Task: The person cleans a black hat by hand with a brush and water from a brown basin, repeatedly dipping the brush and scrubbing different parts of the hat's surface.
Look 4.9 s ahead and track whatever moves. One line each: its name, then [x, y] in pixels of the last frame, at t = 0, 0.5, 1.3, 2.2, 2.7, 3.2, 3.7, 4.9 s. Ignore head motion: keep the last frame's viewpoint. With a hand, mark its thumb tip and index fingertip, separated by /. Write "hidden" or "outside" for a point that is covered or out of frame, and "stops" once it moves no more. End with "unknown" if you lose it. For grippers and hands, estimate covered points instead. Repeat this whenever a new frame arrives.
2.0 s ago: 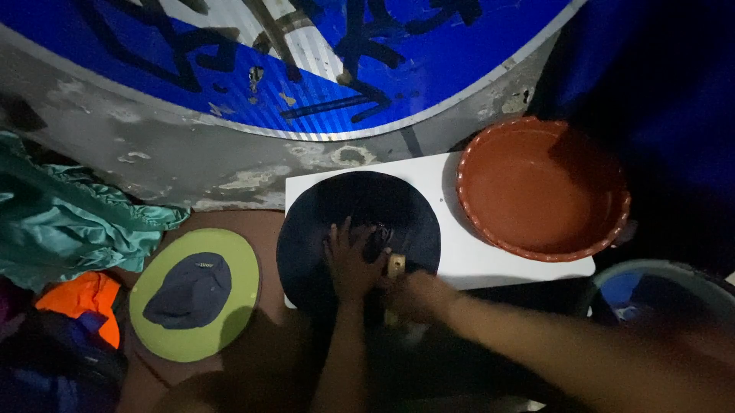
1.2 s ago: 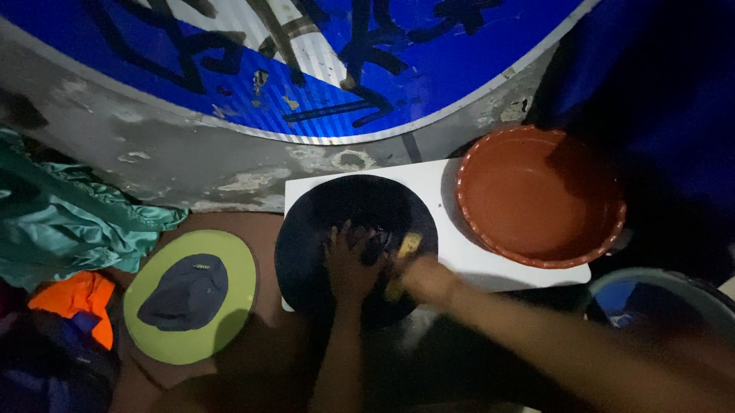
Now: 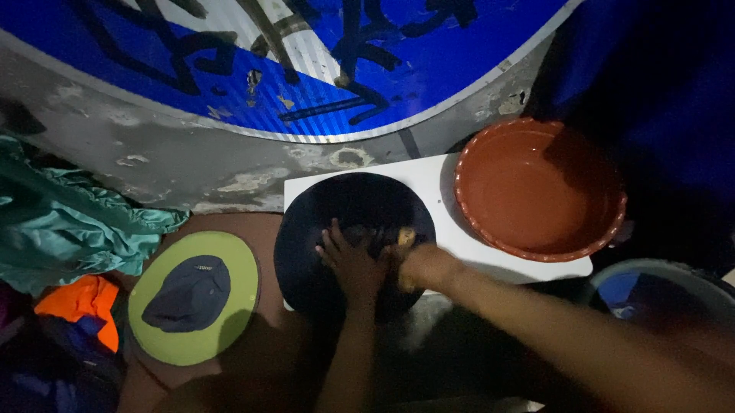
wooden scrub brush: [407, 259] [410, 249] [402, 275] [421, 247] [416, 252] [422, 244] [424, 232] [406, 259]
left hand: [393, 246]/[376, 237] [390, 251]/[370, 232] [385, 254]/[380, 234] [400, 260]/[376, 239] [396, 255]/[377, 239] [393, 251]/[378, 241] [397, 253]/[371, 234] [391, 250]/[367, 234]
right hand: [414, 271]/[415, 269] [422, 257]/[428, 255] [391, 284]/[397, 284] [412, 250]/[423, 258] [419, 267]/[428, 276] [411, 257]/[418, 261] [431, 240]/[437, 248] [408, 266]/[419, 268]

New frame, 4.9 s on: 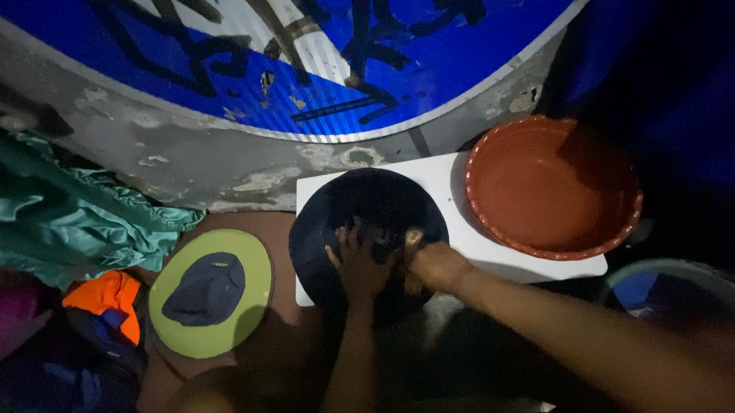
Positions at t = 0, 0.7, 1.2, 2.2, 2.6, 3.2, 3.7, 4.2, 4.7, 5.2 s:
wooden scrub brush: [413, 260] [423, 235] [415, 244] [415, 244] [415, 244] [415, 244] [408, 258] [398, 287] stops
left hand: [399, 251]/[376, 235] [401, 246]/[380, 236] [409, 256]/[380, 236] [406, 255]/[382, 237] [400, 255]/[383, 242] [401, 252]/[385, 239] [380, 241]/[378, 246] [385, 251]/[367, 240] [383, 249]/[364, 236] [392, 245]/[367, 234]
right hand: [417, 268]/[428, 269] [430, 241]/[430, 243] [432, 237]/[434, 209] [410, 250]/[407, 230] [428, 238]/[437, 203] [420, 231]/[410, 208] [406, 266]/[405, 251] [420, 263]/[415, 262] [402, 291]/[392, 282] [411, 313]/[382, 301]

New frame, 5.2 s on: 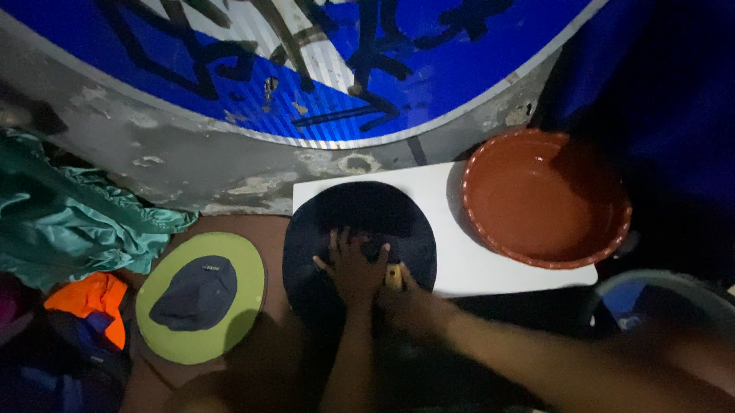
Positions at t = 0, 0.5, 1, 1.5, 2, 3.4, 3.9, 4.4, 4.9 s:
wooden scrub brush: [394, 295] [391, 317] [397, 303] [398, 296] [409, 217] [553, 169] [399, 258] [412, 270] [417, 277]
left hand: [386, 249]/[361, 238] [385, 244]/[367, 240] [388, 243]/[374, 243] [385, 234]/[372, 237] [393, 238]/[370, 230] [399, 253]/[370, 227] [389, 254]/[383, 238] [389, 247]/[382, 239] [394, 250]/[380, 243]
right hand: [405, 318]/[376, 306] [411, 310]/[405, 302] [430, 250]/[426, 244] [412, 290]/[404, 280] [425, 223]/[428, 222] [510, 178]/[501, 156] [398, 260]/[395, 261] [379, 265]/[401, 272] [405, 280]/[419, 288]

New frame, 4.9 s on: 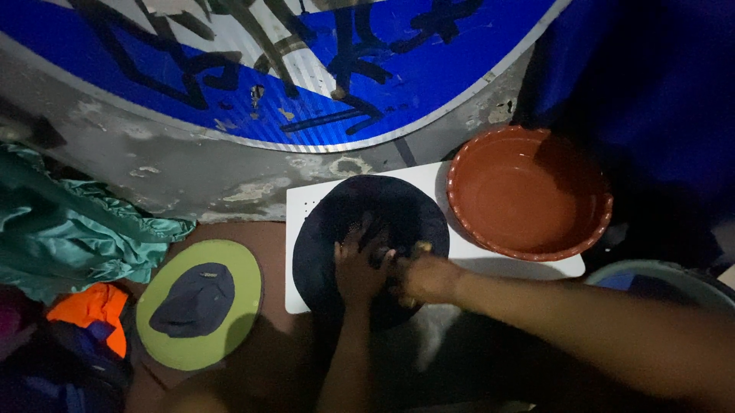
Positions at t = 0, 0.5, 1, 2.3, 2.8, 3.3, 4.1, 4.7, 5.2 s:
wooden scrub brush: [416, 273] [405, 281] [413, 275] [417, 255] [413, 261] [409, 267] [419, 243] [423, 230] [427, 229]
right hand: [406, 278]/[419, 286] [400, 276]/[408, 276] [411, 285]/[418, 288] [409, 259]/[419, 262] [417, 266]/[428, 271] [415, 279]/[427, 287] [406, 264]/[415, 267] [423, 253]/[428, 256] [425, 251]/[431, 257]

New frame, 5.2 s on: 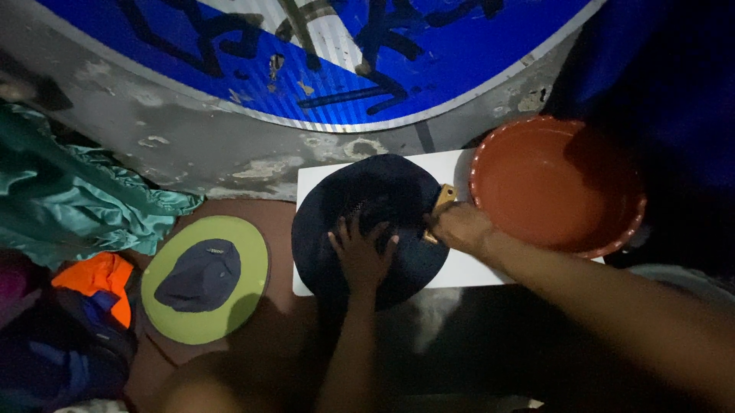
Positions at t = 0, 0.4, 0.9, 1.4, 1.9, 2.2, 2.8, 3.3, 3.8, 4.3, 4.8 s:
wooden scrub brush: [440, 213] [431, 218] [438, 222] [438, 225] [448, 215] [415, 271] [444, 223] [439, 228] [447, 225] [446, 224] [440, 225]
right hand: [436, 235]/[442, 242] [414, 243]/[420, 238] [417, 243]/[421, 245] [437, 208]/[421, 198] [426, 236]/[438, 238] [414, 272]/[421, 269] [430, 247]/[441, 245] [428, 249]/[435, 254] [421, 238]/[430, 247] [424, 236]/[436, 244] [416, 239]/[430, 244]

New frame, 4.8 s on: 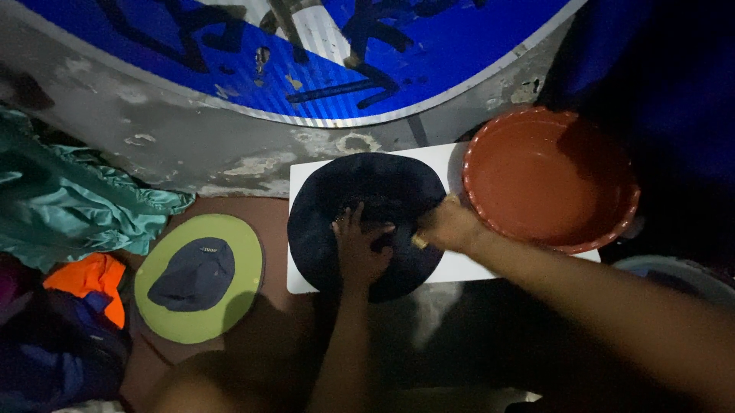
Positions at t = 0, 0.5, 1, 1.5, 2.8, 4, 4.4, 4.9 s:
wooden scrub brush: [435, 221] [428, 225] [432, 223] [443, 212] [417, 255] [431, 217] [434, 218] [427, 222]
left hand: [388, 249]/[393, 227] [384, 245]/[358, 215] [400, 238]/[365, 212] [400, 242]/[373, 213] [400, 238]/[364, 217] [376, 235]/[353, 214] [365, 239]/[359, 216] [363, 240]/[361, 222]
right hand: [411, 237]/[425, 241] [419, 243]/[429, 243] [409, 245]/[425, 248] [432, 230]/[440, 233] [413, 267]/[426, 272] [422, 234]/[428, 224] [415, 231]/[421, 226] [417, 236]/[419, 232]

